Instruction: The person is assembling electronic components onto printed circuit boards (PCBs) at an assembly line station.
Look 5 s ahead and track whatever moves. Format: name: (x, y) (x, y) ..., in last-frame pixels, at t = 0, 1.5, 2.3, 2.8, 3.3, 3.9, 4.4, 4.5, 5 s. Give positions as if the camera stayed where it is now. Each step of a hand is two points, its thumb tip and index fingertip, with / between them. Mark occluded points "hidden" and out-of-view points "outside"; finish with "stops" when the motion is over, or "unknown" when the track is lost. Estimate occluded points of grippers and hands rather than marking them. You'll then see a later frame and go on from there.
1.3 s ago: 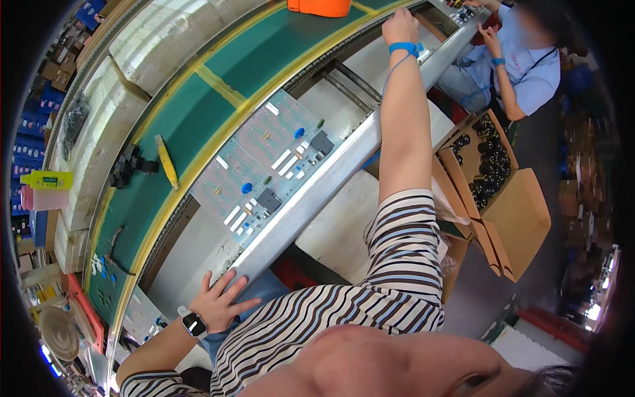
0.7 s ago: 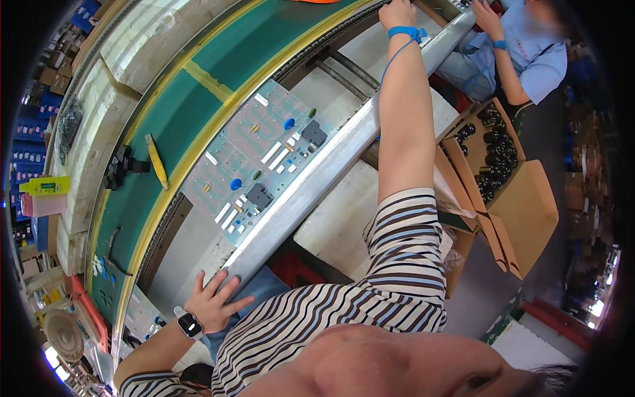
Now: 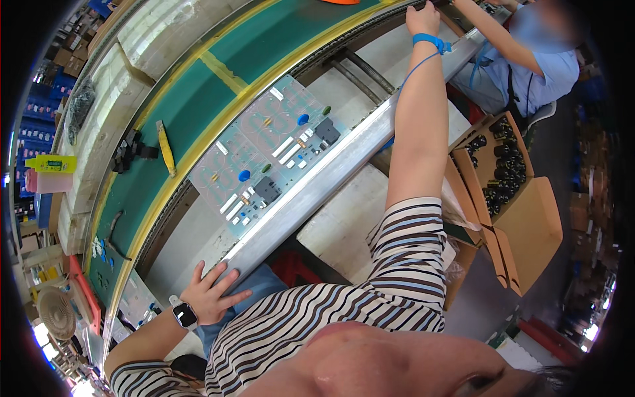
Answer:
printed circuit board: (138, 301) (139, 318) (142, 309) (150, 299) (143, 307) stops
printed circuit board: hidden (125, 358) (128, 338) (130, 337) (134, 328) (138, 318) stops
blue disc capacitor: hidden (121, 273) (151, 303) (164, 314) (142, 309) (107, 237) hidden hidden hidden
green disc component: hidden hidden hidden hidden hidden (103, 295) (104, 295) (104, 300) (134, 341)
green disc component: hidden hidden hidden hidden hidden hidden (104, 264) (105, 264) (119, 311)
left hand: (222, 303)/(248, 294) (191, 332)/(170, 327) (139, 341)/(132, 339) (146, 342)/(136, 339) (160, 341)/(145, 336) (130, 321)/(125, 313) (110, 273)/(109, 266) (111, 272)/(109, 265) (122, 315)/(118, 308)
right hand: (412, 8)/(426, 1) (121, 278)/(115, 269) (155, 329)/(151, 328) (165, 316)/(163, 312) (144, 313)/(142, 307) (105, 237)/(106, 232) (115, 268)/(113, 262) (113, 270)/(112, 264) (153, 308)/(148, 308)

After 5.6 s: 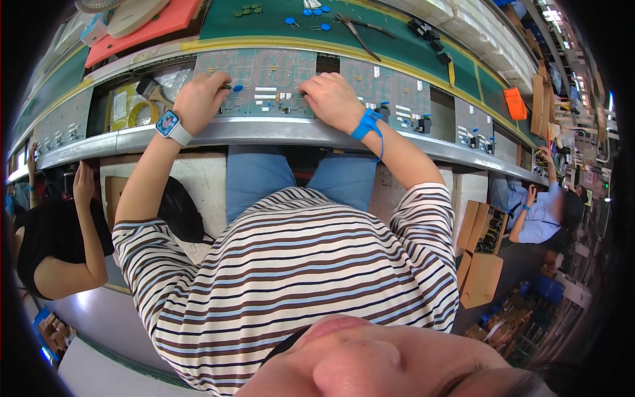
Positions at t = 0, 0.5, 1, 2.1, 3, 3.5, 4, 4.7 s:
green disc component: (302, 93) (302, 94) (302, 93) (302, 93) hidden hidden hidden (322, 101)
left hand: (224, 91)/(226, 83) (229, 94)/(230, 89) (230, 95)/(230, 92) (226, 102)/(233, 95) (229, 98)/(237, 88) (259, 131)/(251, 119) stops
right hand: (308, 97)/(304, 91) (307, 98)/(306, 94) (307, 97)/(307, 93) (307, 97)/(306, 94) (256, 96)/(250, 91) (251, 94)/(246, 89) (250, 92)/(249, 89) (245, 93)/(243, 88)

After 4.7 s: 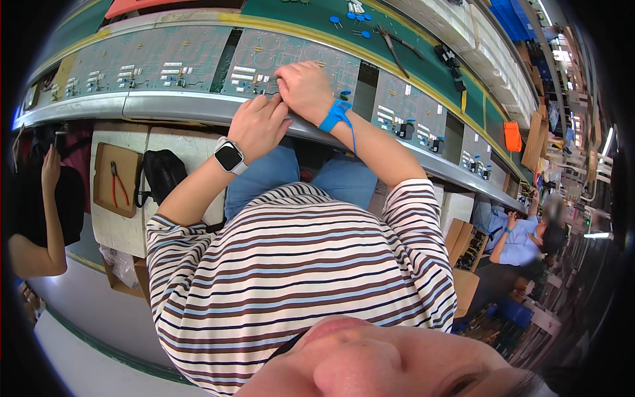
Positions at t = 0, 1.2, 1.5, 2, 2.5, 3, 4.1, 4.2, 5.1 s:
white connector: hidden outside (318, 4) (299, 26) (298, 40) hidden (299, 48) stops
white connector: hidden (354, 12) (365, 6) (374, 30) (374, 62) (368, 68) (360, 68) stops
left hand: (289, 122)/(284, 109) (315, 2)/outside outside (294, 30)/(298, 22) (293, 41)/(291, 40) (297, 40)/(293, 39) (300, 43)/(294, 42) (301, 41)/(295, 39) (292, 18)/(286, 14)
right hand: (281, 81)/(280, 76) (348, 10)/(351, 7) (355, 6)/(356, 5) (365, 31)/(362, 21) (368, 67)/(366, 55) (362, 74)/(365, 69) (360, 73)/(361, 68) (356, 74)/(358, 70) (363, 64)/(360, 54)

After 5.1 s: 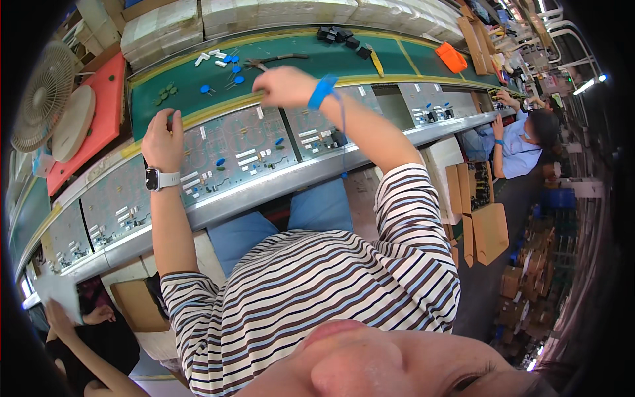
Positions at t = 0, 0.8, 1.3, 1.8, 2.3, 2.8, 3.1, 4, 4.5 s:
printed circuit board: (332, 121) (332, 121) (332, 121) (332, 121) (332, 121) (332, 121) (332, 121) (353, 124) (357, 122)
printed circuit board: (234, 148) (234, 148) (234, 148) (234, 148) (234, 148) (234, 148) (234, 148) (258, 138) (285, 130)
black cube relay: hidden (273, 71) (232, 140) (231, 180) (235, 184) (229, 187) (226, 190) (244, 190) (244, 190)
black cube relay: hidden hidden hidden (326, 47) (301, 152) (283, 163) (281, 164) (305, 165) (305, 165)
left hand: (177, 112)/(171, 110) (213, 113)/(206, 100) (211, 157)/(207, 135) (214, 189)/(207, 167) (220, 188)/(222, 169) (221, 186)/(222, 169) (221, 186)/(223, 171) (215, 166)/(198, 146) (122, 196)/(109, 186)
right hand: (265, 101)/(258, 93) (271, 80)/(256, 61) (323, 43)/(315, 29) (324, 50)/(328, 39) (304, 153)/(293, 136) (291, 161)/(283, 148) (292, 161)/(286, 151) (213, 223)/(192, 199) (247, 196)/(236, 177)

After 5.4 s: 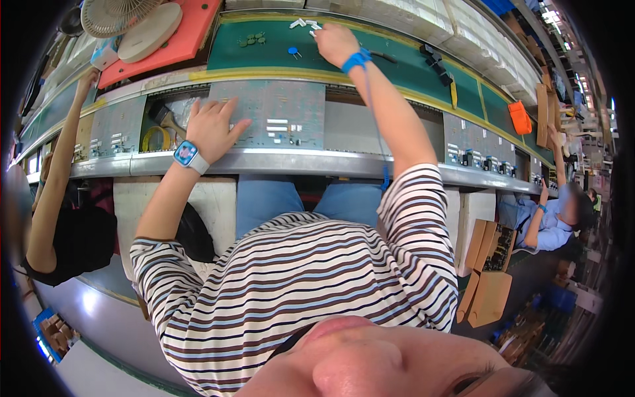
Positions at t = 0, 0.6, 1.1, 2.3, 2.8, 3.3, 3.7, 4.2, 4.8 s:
white connector: hidden (296, 19) (247, 85) stops
white connector: (315, 30) (305, 20) (310, 74) hidden (308, 90) stops
green disc component: hidden hidden (240, 43) (240, 40) (238, 78) (255, 119) (257, 120) stops
green disc component: hidden hidden (257, 38) (257, 38) (259, 40) (273, 58) (301, 112) (302, 115) (328, 121)
left hand: (244, 119)/(231, 96) (287, 20)/(282, 17) (245, 88)/(242, 84) (239, 42)/(236, 41) (240, 83)/(247, 71) (252, 123)/(257, 117) (253, 122)/(257, 118) stops
right hand: (317, 40)/(318, 39) (309, 34)/(305, 32) (311, 79)/(305, 67) (306, 85)/(309, 75) (263, 48)/(261, 44) (277, 62)/(273, 57) (306, 118)/(304, 113) (305, 119)/(303, 115) (330, 126)/(328, 120)

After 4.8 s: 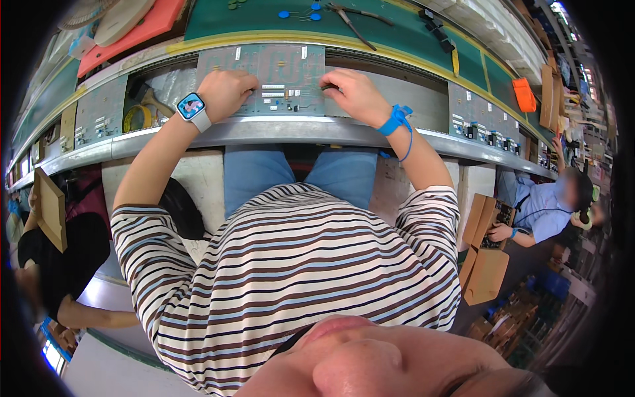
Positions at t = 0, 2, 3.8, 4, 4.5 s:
blue disc capacitor: (284, 14) (284, 14) (311, 80) (309, 80) (302, 84)
left hand: (248, 91)/(252, 87) (249, 92)/(253, 89) (268, 128)/(267, 116) stops
right hand: (327, 91)/(326, 86) (323, 93)/(323, 88) (310, 85)/(306, 78) (307, 84)/(304, 77) (305, 88)/(301, 82)

